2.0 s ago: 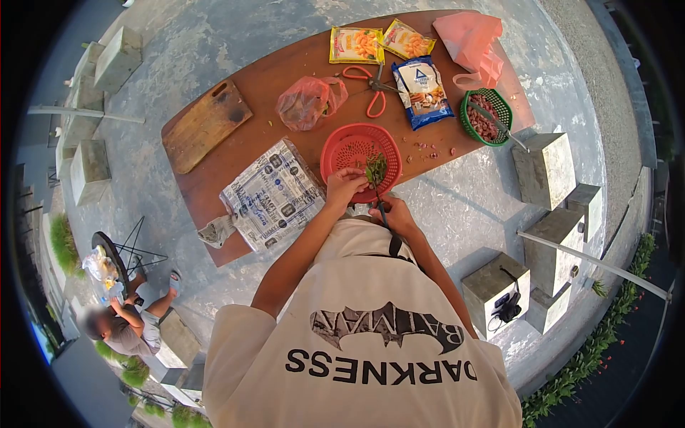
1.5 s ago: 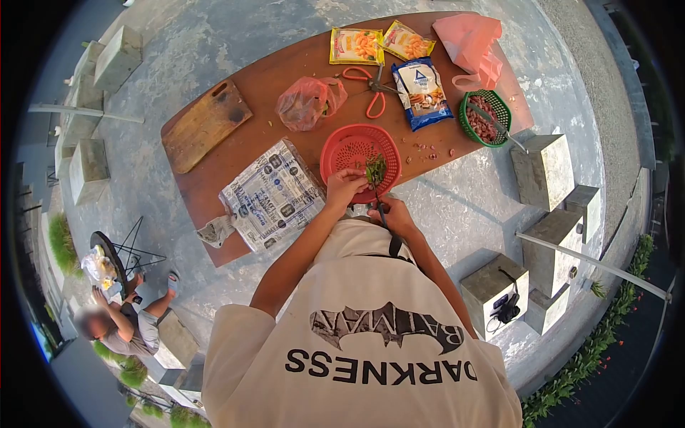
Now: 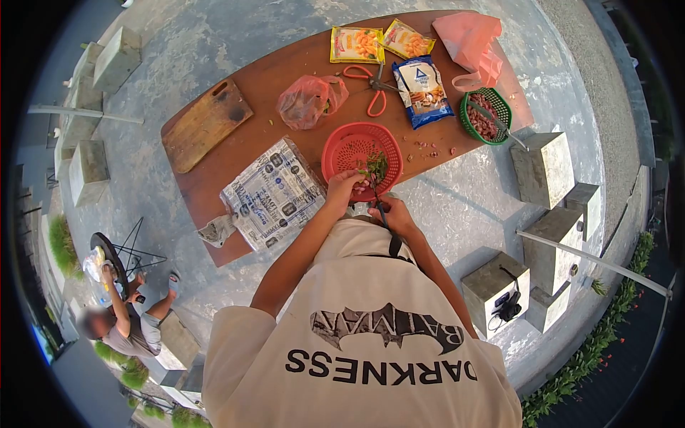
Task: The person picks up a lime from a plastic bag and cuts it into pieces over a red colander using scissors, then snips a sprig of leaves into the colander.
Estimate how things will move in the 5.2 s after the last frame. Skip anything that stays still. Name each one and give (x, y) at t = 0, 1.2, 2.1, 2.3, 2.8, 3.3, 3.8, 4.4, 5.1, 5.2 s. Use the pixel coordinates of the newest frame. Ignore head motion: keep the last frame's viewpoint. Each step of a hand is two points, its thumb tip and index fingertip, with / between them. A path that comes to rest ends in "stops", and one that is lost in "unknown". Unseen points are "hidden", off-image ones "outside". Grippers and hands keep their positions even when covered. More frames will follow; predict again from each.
black-handled scissors: (379, 202) (380, 204) (376, 204) (375, 204) (373, 204) (387, 198) (375, 197) (390, 192) (461, 155) (467, 152)
left hand: (361, 175)/(364, 174) (362, 179)/(362, 174) (359, 179)/(360, 175) (360, 180)/(358, 175) (358, 180)/(355, 176) (351, 172)/(353, 161) (363, 178)/(367, 177) (382, 174)/(382, 176) (435, 133)/(436, 150) (431, 120)/(430, 133)
right hand: (369, 211)/(375, 209) (370, 212)/(376, 211) (365, 213)/(371, 209) (365, 214)/(371, 211) (363, 214)/(371, 212) (374, 199)/(377, 200) (364, 204)/(368, 201) (383, 199)/(390, 197) (457, 164)/(458, 161) (464, 161)/(465, 159)

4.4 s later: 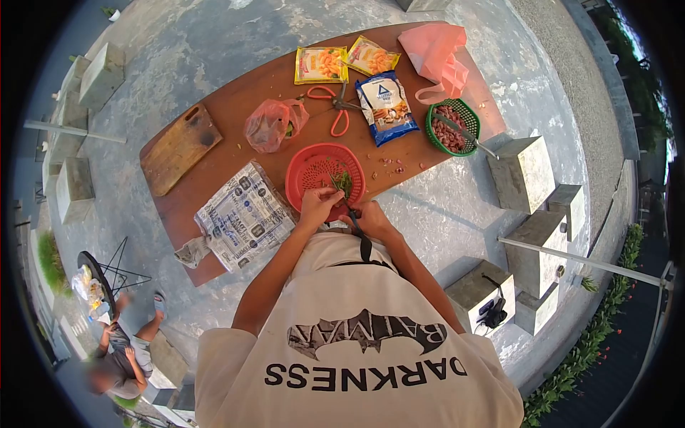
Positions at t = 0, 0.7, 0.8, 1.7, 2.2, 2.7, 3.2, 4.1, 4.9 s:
black-handled scissors: (351, 212) (425, 170) (432, 166) (433, 187) (430, 244) (411, 222) (359, 183) (371, 197) (351, 211)
sprig of green leaves: hidden hidden hidden (286, 115) (282, 125) (283, 148) (332, 191) stops
left hand: (342, 194)/(342, 196) (395, 150)/(397, 167) (390, 137)/(390, 150) (292, 132)/(289, 128) (285, 129)/(281, 126) (279, 152)/(283, 153) (323, 193)/(327, 200) (330, 195)/(332, 193) (338, 193)/(337, 189)
right hand: (343, 219)/(351, 217) (421, 179)/(423, 176) (429, 176)/(431, 173) (427, 193)/(427, 195) (419, 247)/(422, 249) (400, 226)/(402, 226) (343, 197)/(349, 184) (352, 210)/(361, 196) (340, 225)/(344, 214)

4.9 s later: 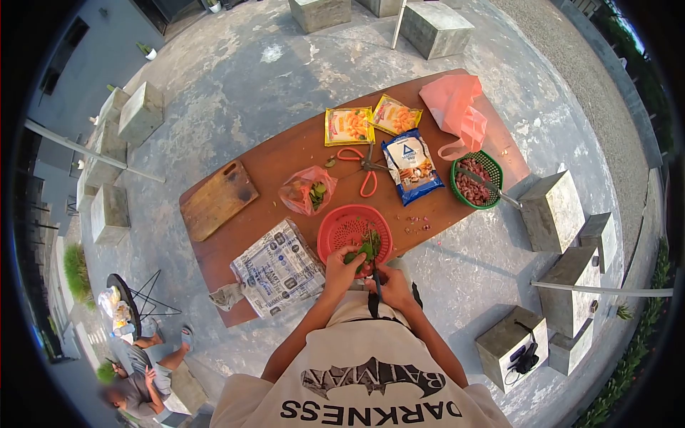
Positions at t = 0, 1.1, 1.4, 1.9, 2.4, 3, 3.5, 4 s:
sprig of green leaves: (361, 254) (352, 251) stops
left hand: (364, 254)/(363, 250) (357, 251)/(358, 250) (355, 250)/(358, 249) (354, 247)/(357, 249) (355, 247)/(354, 245) (355, 246)/(355, 245) (352, 245)/(353, 242) (357, 250)/(357, 249)

